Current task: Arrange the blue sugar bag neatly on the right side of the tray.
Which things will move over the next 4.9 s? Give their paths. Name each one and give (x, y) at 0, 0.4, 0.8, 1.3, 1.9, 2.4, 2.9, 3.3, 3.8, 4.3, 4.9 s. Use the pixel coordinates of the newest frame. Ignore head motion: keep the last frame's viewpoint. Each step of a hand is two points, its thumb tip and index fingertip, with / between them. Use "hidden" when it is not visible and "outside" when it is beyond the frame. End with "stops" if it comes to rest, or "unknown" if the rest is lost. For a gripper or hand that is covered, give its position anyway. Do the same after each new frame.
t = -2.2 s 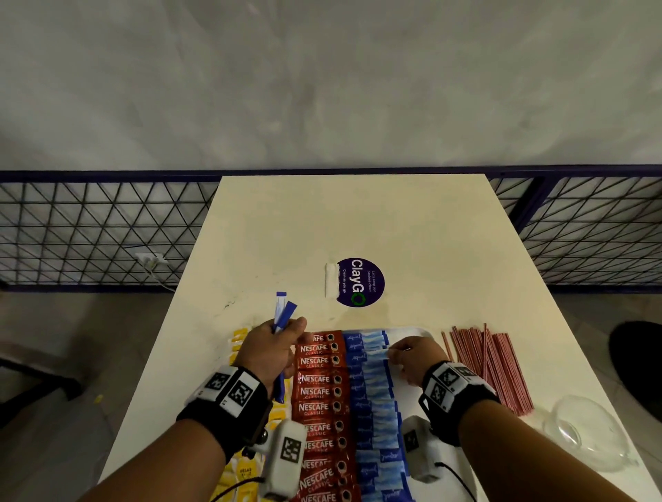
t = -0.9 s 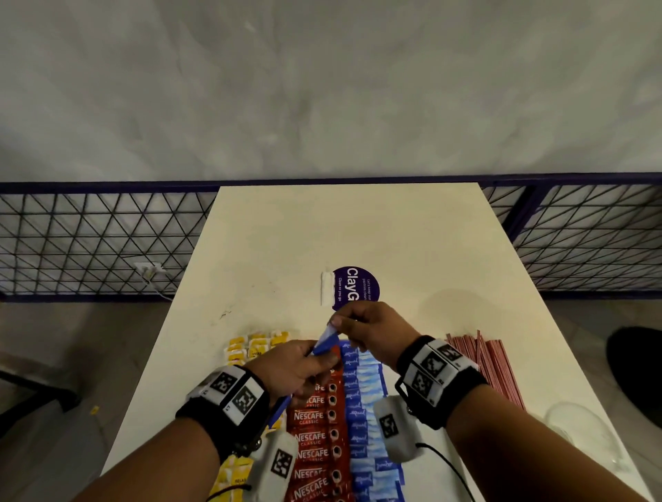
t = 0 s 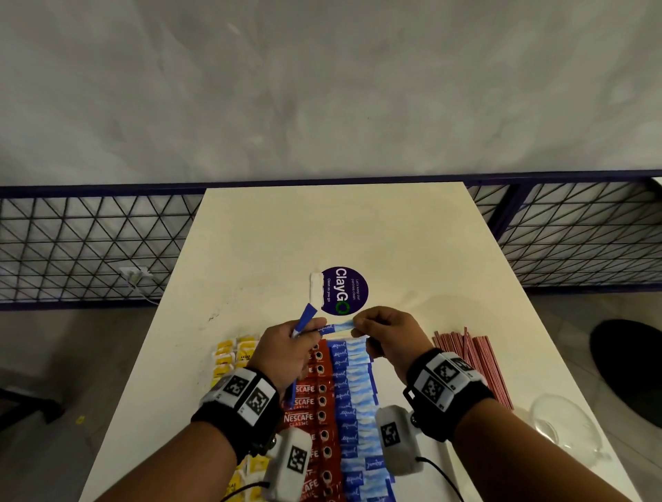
blue sugar sachet: (337, 328) (359, 350) (359, 368) (354, 364) hidden hidden hidden hidden hidden hidden hidden
blue sugar sachet: (304, 320) (297, 327) (288, 334) (284, 337) (317, 350) (319, 340) (324, 325) (352, 347) (356, 379) stops
left hand: (315, 331)/(324, 322) (305, 332)/(310, 323) (296, 340)/(300, 334) (294, 342)/(294, 344) (329, 360)/(335, 359) (330, 347)/(328, 348) (315, 326)/(318, 329) (312, 344)/(313, 348) (288, 362)/(289, 365) (285, 360)/(286, 365) (286, 355)/(288, 363)
right hand: (356, 323)/(355, 324) (379, 351)/(380, 352) (375, 370)/(378, 373) (366, 356)/(383, 370) (325, 342)/(326, 338) (328, 335)/(329, 338) (343, 321)/(345, 326) (370, 341)/(367, 346) (367, 373)/(375, 386) (365, 369)/(381, 372) (362, 368)/(378, 369)

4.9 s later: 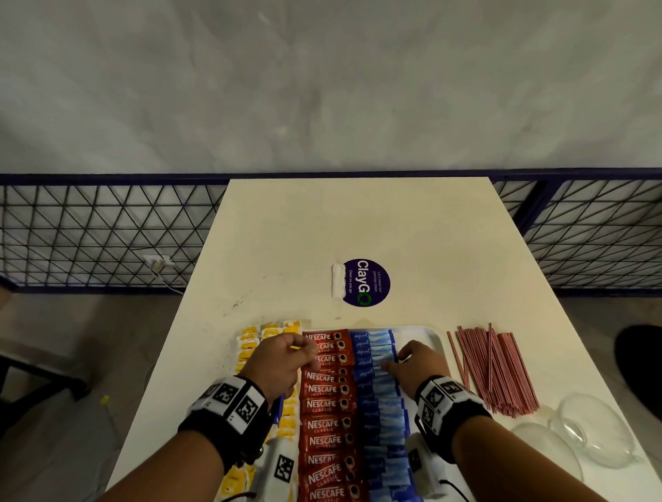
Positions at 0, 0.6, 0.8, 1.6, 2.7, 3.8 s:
blue sugar sachet: hidden (299, 366) (296, 367) (334, 333) (381, 380) (369, 374)
blue sugar sachet: hidden hidden hidden (309, 418) (239, 439) (239, 441)
left hand: (312, 341)/(313, 349) (255, 285)/(297, 308) (250, 288)/(285, 319) (339, 335)/(343, 339) (264, 355)/(271, 368) (266, 355)/(273, 367)
right hand: (385, 359)/(401, 360) (291, 378)/(308, 372) (302, 372)/(300, 367) (365, 323)/(363, 333) (395, 378)/(401, 387) (367, 378)/(358, 366)

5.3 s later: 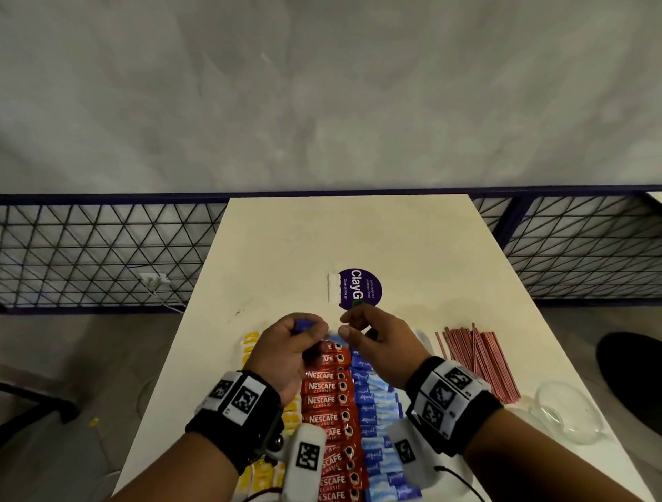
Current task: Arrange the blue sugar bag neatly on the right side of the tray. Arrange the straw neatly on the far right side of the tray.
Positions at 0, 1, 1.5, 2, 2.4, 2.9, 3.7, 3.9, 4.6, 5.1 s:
blue sugar sachet: (313, 328) (380, 379) (376, 377) (374, 370) (374, 366) (377, 363) (380, 371) (380, 369) (380, 373) hidden
left hand: (324, 326)/(324, 324) (251, 376)/(244, 386) (254, 378)/(248, 389) (307, 347)/(302, 353) (355, 372)/(363, 357) (364, 377)/(368, 366) (354, 374)/(372, 357) (360, 371)/(372, 359) (376, 362)/(376, 350) (450, 344)/(435, 335)
right hand: (340, 325)/(341, 323) (395, 380)/(397, 389) (386, 378)/(401, 389) (389, 367)/(398, 380) (391, 365)/(397, 374) (389, 361)/(399, 367) (392, 363)/(398, 369) (389, 366)/(397, 373) (380, 323)/(386, 328) (544, 292)/(554, 297)

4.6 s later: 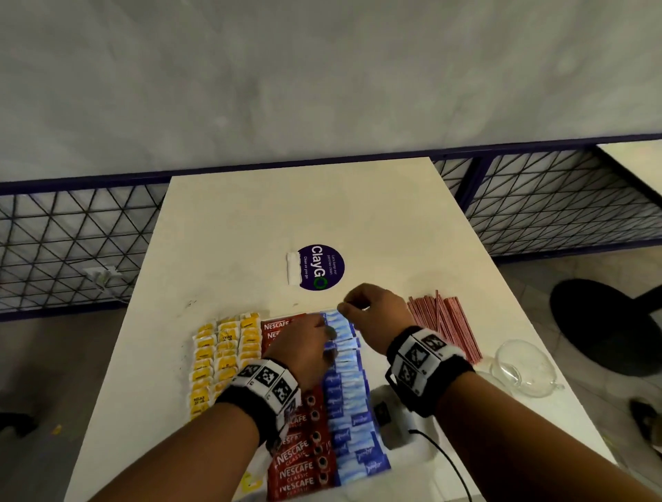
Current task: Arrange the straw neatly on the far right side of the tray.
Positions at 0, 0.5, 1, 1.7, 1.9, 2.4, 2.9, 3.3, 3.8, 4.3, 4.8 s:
bunch of red straws: (432, 319) (432, 319) (447, 331) (444, 327) (442, 327) (430, 321) (426, 291) (480, 178) (412, 242) (408, 230) (403, 215)
left hand: (338, 344)/(338, 330) (412, 318)/(397, 309) (450, 317)/(434, 326) (442, 319)/(433, 321) (444, 322)/(433, 322) (432, 316)/(422, 318) (434, 288)/(437, 286) (516, 150)/(498, 171) (432, 248)/(429, 249) (429, 289)/(446, 269) (489, 178)/(459, 208)
right hand: (339, 304)/(346, 308) (503, 256)/(513, 260) (491, 306)/(493, 308) (462, 320)/(470, 324) (456, 319)/(469, 324) (451, 319)/(471, 317) (455, 295)/(482, 306) (476, 191)/(437, 228) (466, 160)/(416, 200) (383, 215)/(362, 246) (441, 198)/(382, 226)

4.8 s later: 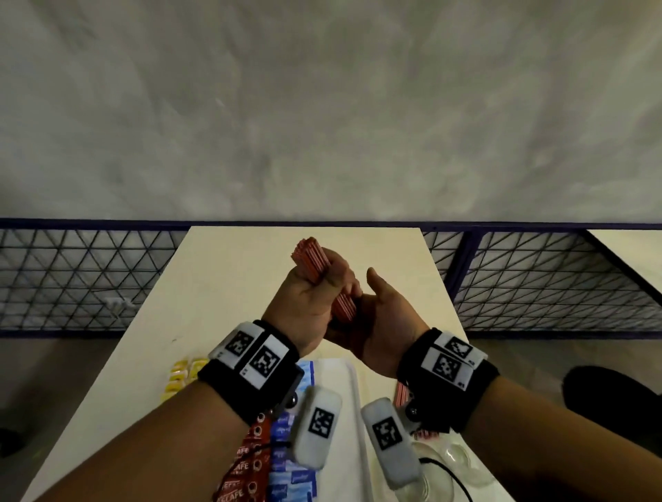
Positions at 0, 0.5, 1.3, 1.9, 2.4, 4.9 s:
bunch of red straws: (325, 281) (345, 334) hidden hidden hidden (342, 401)
left hand: (359, 261)/(351, 280) (360, 335)/(366, 336) unknown
right hand: (368, 270)/(320, 288) (325, 305)/(309, 303) unknown

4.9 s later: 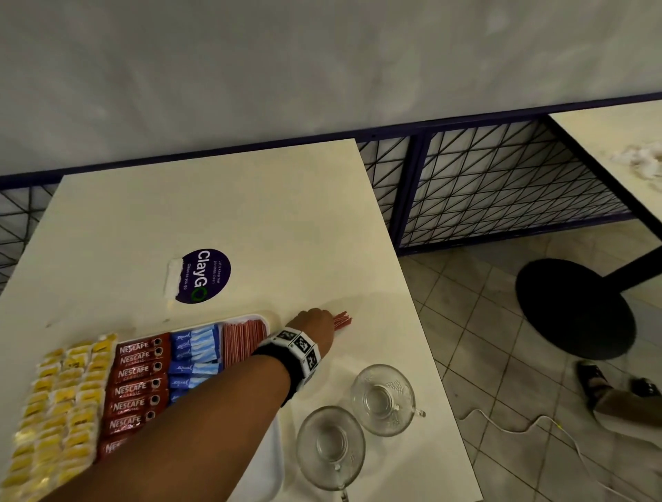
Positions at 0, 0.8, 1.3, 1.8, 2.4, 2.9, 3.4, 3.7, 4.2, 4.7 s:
bunch of red straws: hidden hidden (130, 377) (195, 392) (242, 403) hidden hidden hidden hidden hidden

